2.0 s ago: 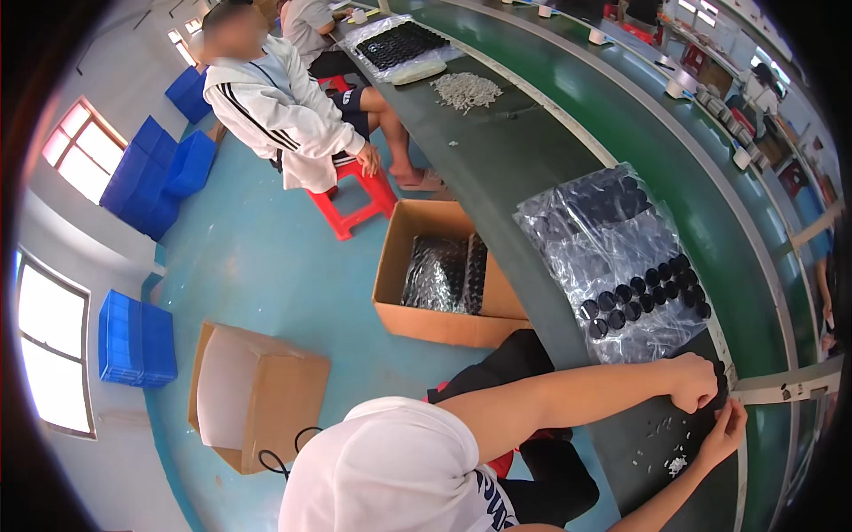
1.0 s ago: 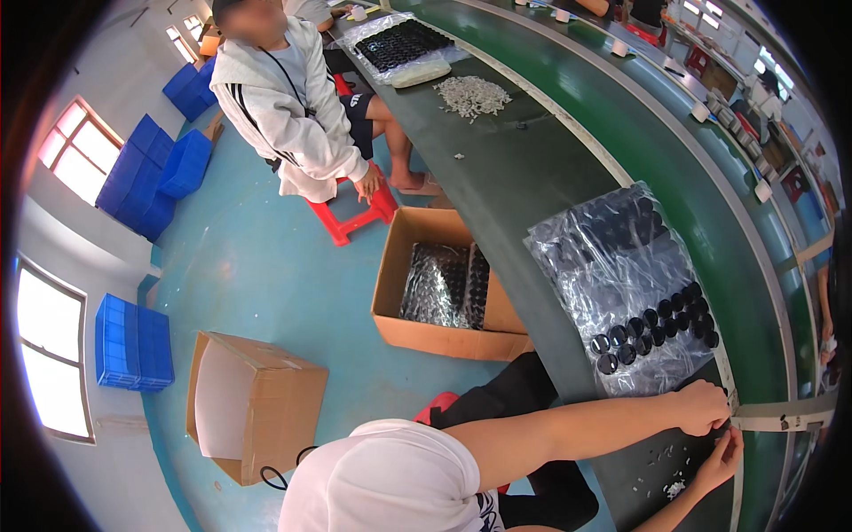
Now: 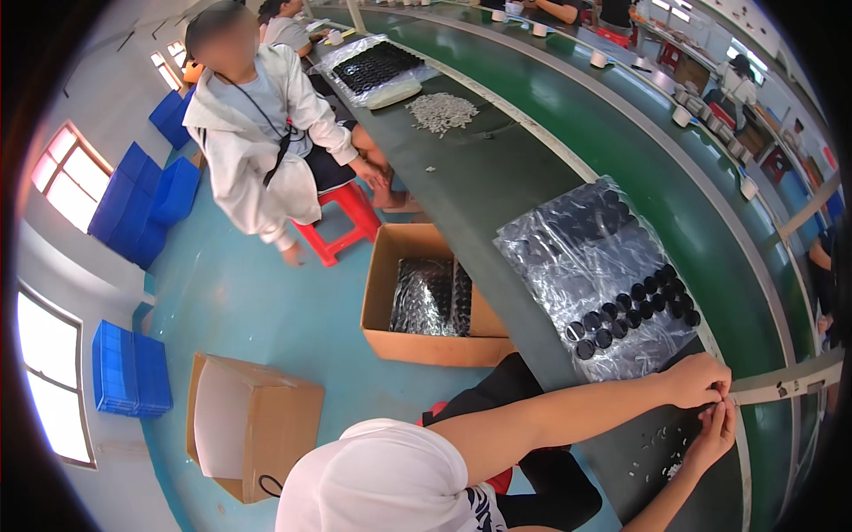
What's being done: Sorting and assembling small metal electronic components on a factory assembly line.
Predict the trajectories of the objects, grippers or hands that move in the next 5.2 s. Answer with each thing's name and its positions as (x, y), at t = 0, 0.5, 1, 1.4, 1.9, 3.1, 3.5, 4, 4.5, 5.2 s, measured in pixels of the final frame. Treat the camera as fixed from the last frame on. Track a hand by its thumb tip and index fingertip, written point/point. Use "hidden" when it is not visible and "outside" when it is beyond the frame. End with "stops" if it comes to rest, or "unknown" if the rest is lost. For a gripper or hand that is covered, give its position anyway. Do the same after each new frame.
left hand: (716, 400)/(717, 393) (714, 398)/(715, 391) (715, 395)/(715, 392) (712, 403)/(714, 398) (712, 389)/(715, 386) (494, 409)/(501, 404) (501, 412)/(506, 408) (501, 406)/(508, 401) (504, 409)/(510, 402) (509, 407)/(510, 402)
right hand: (723, 407)/(724, 395) (720, 402)/(720, 393) (721, 399)/(719, 392) (719, 406)/(717, 399) (713, 400)/(710, 395) (719, 392)/(720, 384) stops

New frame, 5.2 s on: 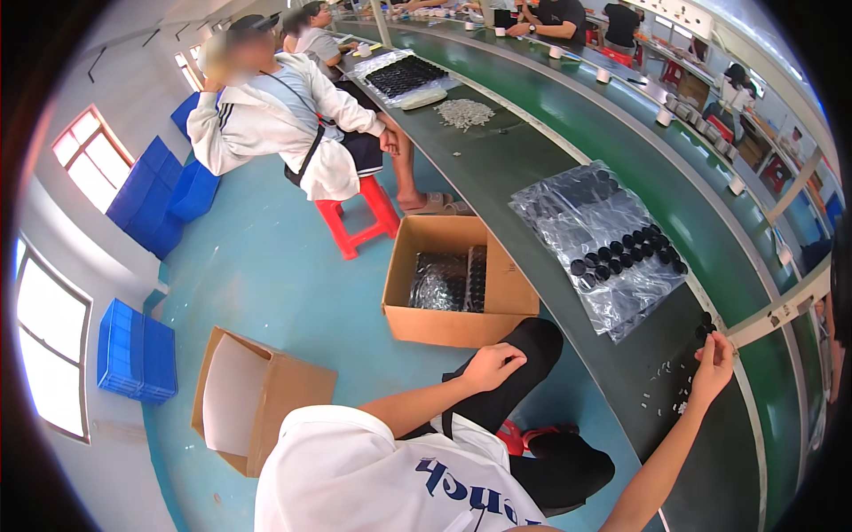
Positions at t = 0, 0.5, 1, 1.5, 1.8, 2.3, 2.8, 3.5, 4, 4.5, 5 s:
left hand: (522, 360)/(523, 357) (521, 364)/(522, 358) (517, 365)/(522, 359) (512, 364)/(517, 359) (512, 364)/(516, 359) (513, 364)/(516, 358) (513, 367)/(516, 362) (496, 379)/(501, 374) (488, 374)/(493, 371) (462, 358)/(461, 355) (438, 345)/(438, 340)
right hand: (711, 338)/(713, 333) (709, 336)/(712, 330) (708, 337)/(710, 332) (705, 335)/(707, 332) (707, 336)/(708, 332) (706, 336)/(707, 332) (706, 337)/(708, 334) (707, 326)/(708, 321) (704, 322)/(704, 318) (703, 327)/(704, 323) (711, 336)/(714, 335)

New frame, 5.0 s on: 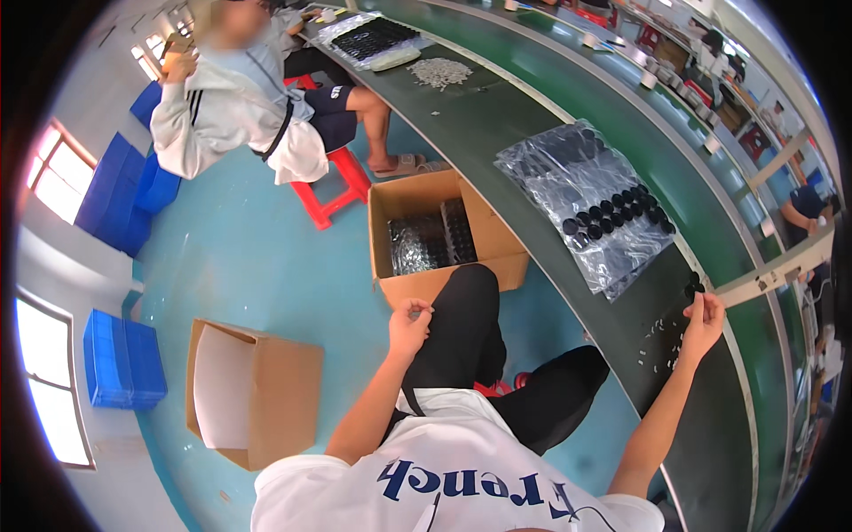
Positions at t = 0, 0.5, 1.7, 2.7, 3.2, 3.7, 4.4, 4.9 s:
left hand: (426, 309)/(425, 305) (489, 328)/(490, 319) (482, 328)/(484, 322) (485, 324)/(486, 321) stops
right hand: (700, 295)/(703, 294) (698, 289)/(698, 287) (694, 295)/(692, 285) (679, 293)/(682, 287) (674, 293)/(678, 288) (679, 292)/(681, 283) (686, 296)/(689, 283) (689, 302)/(692, 291)

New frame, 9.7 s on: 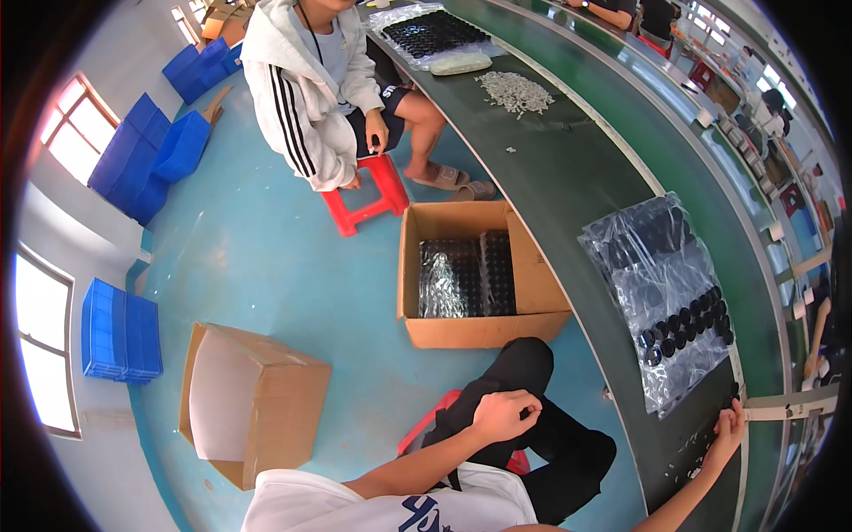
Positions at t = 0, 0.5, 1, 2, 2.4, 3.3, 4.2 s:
right hand: (725, 411)/(734, 398) (724, 409)/(733, 397) (726, 411)/(732, 400) (722, 403)/(727, 395) (720, 397)/(726, 385) (729, 395)/(751, 378) (735, 396)/(744, 385)

